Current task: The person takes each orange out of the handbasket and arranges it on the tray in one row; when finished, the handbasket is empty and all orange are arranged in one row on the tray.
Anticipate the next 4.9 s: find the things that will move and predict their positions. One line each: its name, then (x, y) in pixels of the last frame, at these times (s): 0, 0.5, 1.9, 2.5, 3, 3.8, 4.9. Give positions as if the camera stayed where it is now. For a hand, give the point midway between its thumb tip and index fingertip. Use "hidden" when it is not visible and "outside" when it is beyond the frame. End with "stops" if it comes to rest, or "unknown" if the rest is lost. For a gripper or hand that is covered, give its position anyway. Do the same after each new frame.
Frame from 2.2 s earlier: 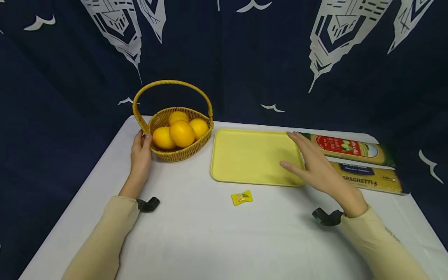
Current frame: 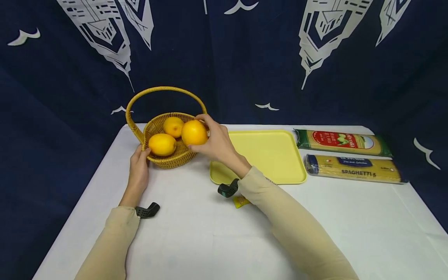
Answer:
round orange: (195, 134) (217, 133) (223, 135) stops
yellowish orange: (193, 133) (193, 133) (193, 133) (193, 133) (193, 133) (189, 134) (182, 134)
right hand: (197, 133) (221, 132) (231, 129) (215, 127) (201, 131) (189, 131) (185, 133)

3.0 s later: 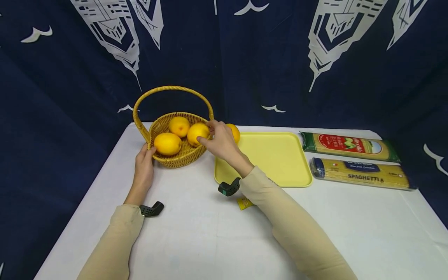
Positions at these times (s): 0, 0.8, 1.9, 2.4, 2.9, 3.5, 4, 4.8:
yellowish orange: (198, 135) (196, 134) (189, 133) (204, 136) (239, 130) (252, 137) (249, 136) (247, 137)
right hand: (207, 131) (195, 131) (191, 133) (207, 136) (241, 131) (253, 135) stops

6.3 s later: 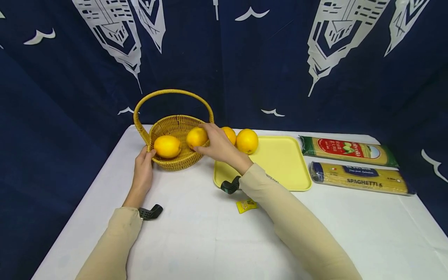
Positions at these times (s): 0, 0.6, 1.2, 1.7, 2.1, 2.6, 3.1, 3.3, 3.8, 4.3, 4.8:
yellowish orange: (197, 138) (195, 138) (190, 141) (186, 139) (191, 140) (210, 139) (239, 132) (251, 131) (271, 132) (269, 141) (268, 140)
right hand: (201, 136) (194, 138) (194, 140) (189, 138) (194, 139) (214, 140) (243, 134) (255, 131) (274, 132) (273, 141) (270, 139)

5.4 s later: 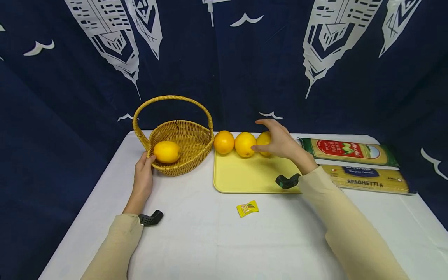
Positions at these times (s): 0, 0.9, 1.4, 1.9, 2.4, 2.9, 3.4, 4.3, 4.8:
yellowish orange: (167, 152) (167, 152) (167, 152) (167, 151) (166, 154) (168, 154) (173, 146) (201, 143) (224, 139)
right hand: (259, 135) (209, 145) (186, 146) (173, 148) (171, 152) (171, 153) (177, 146) (203, 142) (227, 139)

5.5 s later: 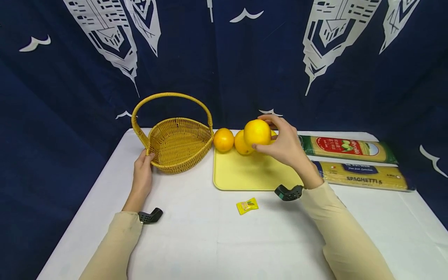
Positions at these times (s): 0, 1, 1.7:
yellowish orange: (257, 134) (291, 136) (289, 140)
right hand: (261, 133) (294, 135) (295, 137)

